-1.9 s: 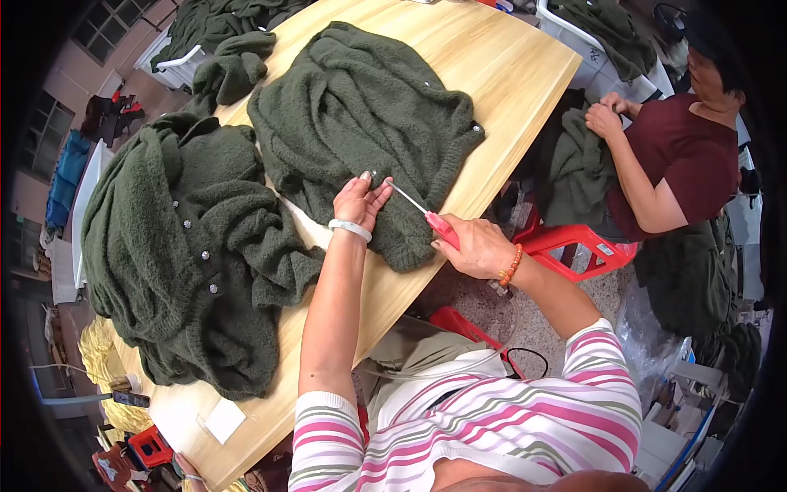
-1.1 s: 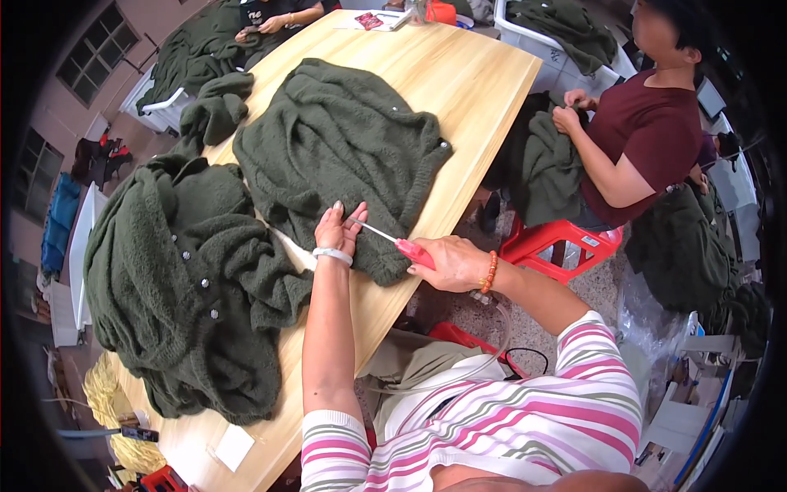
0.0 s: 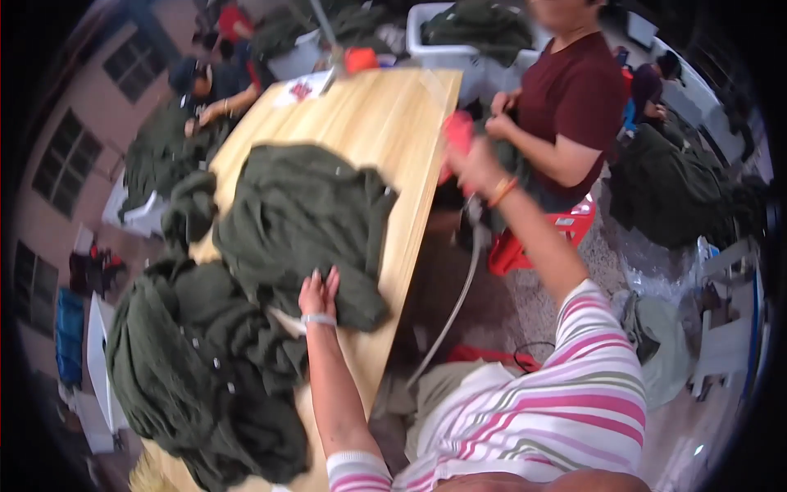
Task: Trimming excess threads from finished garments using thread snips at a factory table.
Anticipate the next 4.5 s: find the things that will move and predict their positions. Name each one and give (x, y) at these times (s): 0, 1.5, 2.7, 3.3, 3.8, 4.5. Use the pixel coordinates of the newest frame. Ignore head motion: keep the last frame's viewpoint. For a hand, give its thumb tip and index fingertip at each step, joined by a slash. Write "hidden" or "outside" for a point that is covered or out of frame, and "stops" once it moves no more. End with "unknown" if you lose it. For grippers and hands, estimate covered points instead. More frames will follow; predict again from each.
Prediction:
red air blow gun with metal nozzle: (457, 135) (412, 277) (434, 230) (459, 247) (469, 292) (459, 304)
dark green buttoned cardigan: (301, 228) (301, 228) (303, 223) (304, 240) (300, 249) (303, 249)
left hand: (316, 271)/(317, 274) (334, 283)/(337, 286) (362, 292)/(362, 289) (383, 302)/(380, 297) (394, 279)/(387, 278) (382, 282)/(377, 279)
right hand: (447, 147)/(451, 163) (415, 293)/(410, 277) (429, 248)/(422, 234) (455, 263)/(446, 250) (473, 309)/(464, 292) (464, 318)/(455, 300)

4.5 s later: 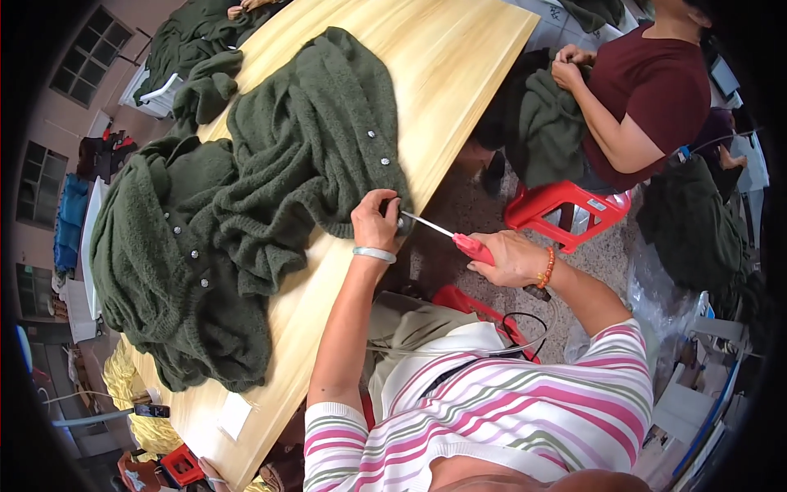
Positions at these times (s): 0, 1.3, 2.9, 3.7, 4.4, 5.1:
red air blow gun with metal nozzle: (473, 248) (460, 197) (469, 227) (423, 227) (438, 207) (446, 219)
left hand: (396, 198)/(392, 193) (370, 141)/(365, 136) (390, 183)/(385, 168) (409, 214)/(394, 182) (403, 212)/(390, 186) (462, 296)/(466, 292)
right hand: (474, 266)/(470, 242) (459, 212)/(456, 192) (466, 245)/(468, 226) (416, 245)/(415, 236) (422, 216)/(417, 217) (433, 238)/(420, 224)

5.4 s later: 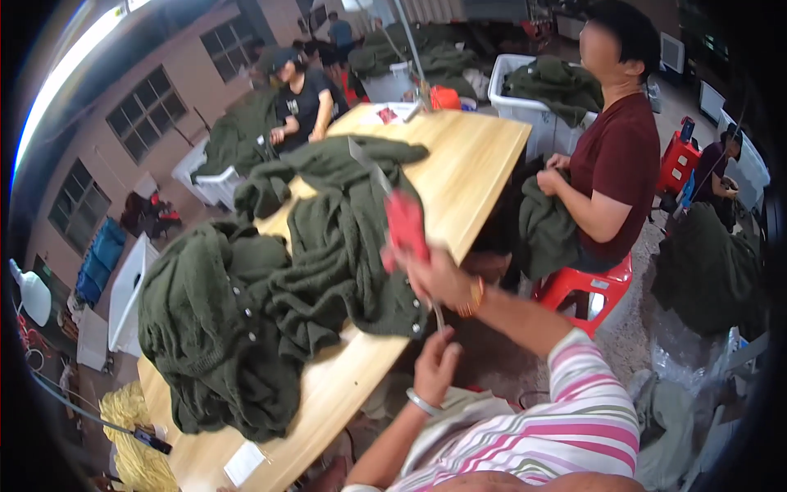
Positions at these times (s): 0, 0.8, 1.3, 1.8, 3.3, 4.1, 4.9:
red air blow gun with metal nozzle: (405, 225) (466, 293) (463, 301) (470, 289) (437, 269) (470, 201) (499, 260)
dark green buttoned cardigan: (348, 258) (348, 258) (348, 258) (377, 228) (382, 195) (426, 157) (426, 157)
dark green buttoned cardigan: (350, 160) (350, 160) (350, 160) (350, 160) (349, 150) (337, 207) (367, 233)
left hand: (451, 346)/(453, 337) (419, 270)/(405, 246) (417, 290)/(398, 259) (403, 260)/(369, 248) (314, 190)/(314, 188) (316, 252)/(321, 257) (421, 310)/(423, 307)
right hand: (402, 251)/(394, 250) (471, 306)/(479, 306) (466, 315)/(470, 316) (469, 303)/(471, 306) (439, 276)/(447, 284) (467, 213)/(471, 215) (498, 274)/(499, 269)

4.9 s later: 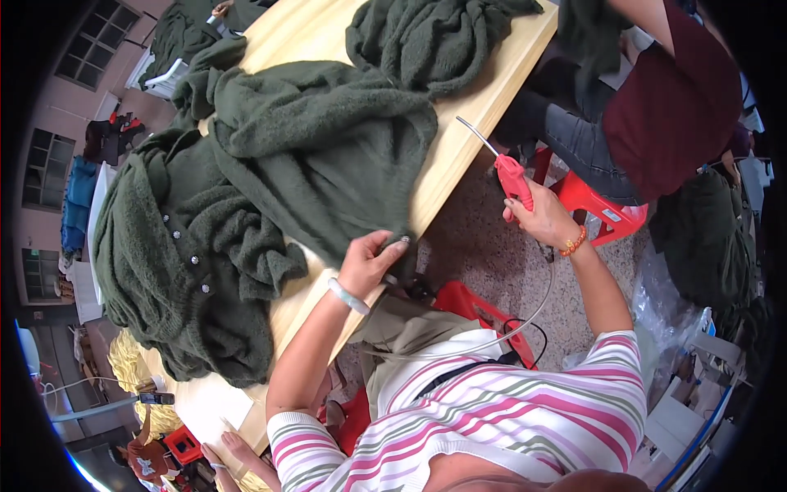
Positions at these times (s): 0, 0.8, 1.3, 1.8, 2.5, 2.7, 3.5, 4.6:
red air blow gun with metal nozzle: (513, 181) (457, 168) (441, 197) (425, 192) (423, 197) (421, 203) (395, 225) (437, 240)
dark green buttoned cardigan: (326, 148) (358, 161) (350, 155) (352, 144) (351, 151) (347, 157) (359, 142) (352, 160)
left hand: (406, 245)/(410, 239) (313, 155)/(315, 145) (323, 128)/(313, 118) (337, 144)/(338, 144) (346, 157)/(346, 149) (338, 160)/(342, 149) (320, 189)/(316, 169) (319, 211)/(315, 198)
right hand: (511, 200)/(512, 192) (462, 189)/(460, 167) (450, 221)/(441, 195) (433, 212)/(434, 191) (432, 218)/(445, 203) (431, 221)/(442, 206) (426, 248)/(430, 237) (448, 258)/(453, 241)

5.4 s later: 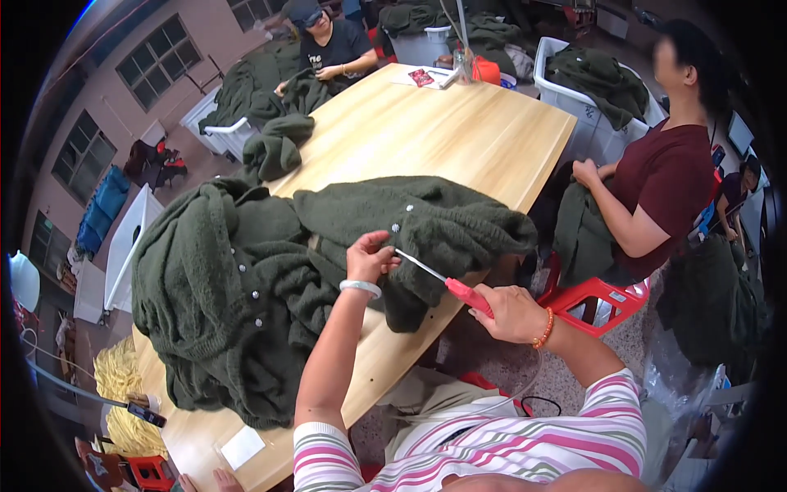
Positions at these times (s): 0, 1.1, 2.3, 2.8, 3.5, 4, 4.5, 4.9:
red air blow gun with metal nozzle: (469, 296) (465, 304) (538, 268) (498, 273) (484, 260) (508, 266) (477, 273) (480, 261)
dark green buttoned cardigan: (418, 236) (414, 232) (387, 233) (382, 267) (389, 259) (389, 254) (383, 274) (389, 260)
left hand: (391, 246)/(386, 234) (380, 273)/(365, 254) (385, 207)/(392, 197) (381, 343)/(380, 324) (437, 322)/(436, 316) (427, 284)/(424, 261) (346, 313)/(346, 297) (433, 333)/(440, 313)
right hand: (475, 312)/(479, 295) (475, 319)/(480, 308) (532, 284)/(533, 281) (499, 288)/(496, 281) (484, 278)/(484, 269) (502, 281)/(504, 279) (477, 288)/(477, 285) (469, 284)/(480, 277)

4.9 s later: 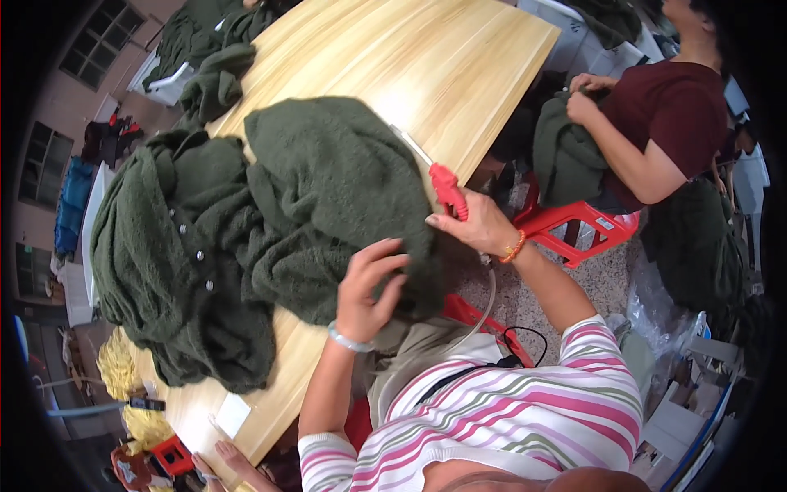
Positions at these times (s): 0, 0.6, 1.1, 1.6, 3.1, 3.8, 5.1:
red air blow gun with metal nozzle: (448, 191) (445, 194) (458, 193) (335, 191) (435, 119) (487, 146) (432, 241)
dark green buttoned cardigan: (338, 203) (338, 203) (336, 216) (338, 224) (359, 188) (348, 213) (349, 204)
left hand: (397, 282)/(401, 259) (403, 267)/(373, 221) (356, 265)/(360, 245) (400, 287)/(400, 266) (392, 207)/(381, 202) (389, 289)/(385, 267) (342, 200)/(343, 195)
right hand: (435, 219)/(449, 210) (438, 220)/(446, 210) (451, 219)/(455, 207) (363, 230)/(349, 169) (434, 147)/(451, 138) (478, 167)/(490, 159) (445, 259)/(452, 243)

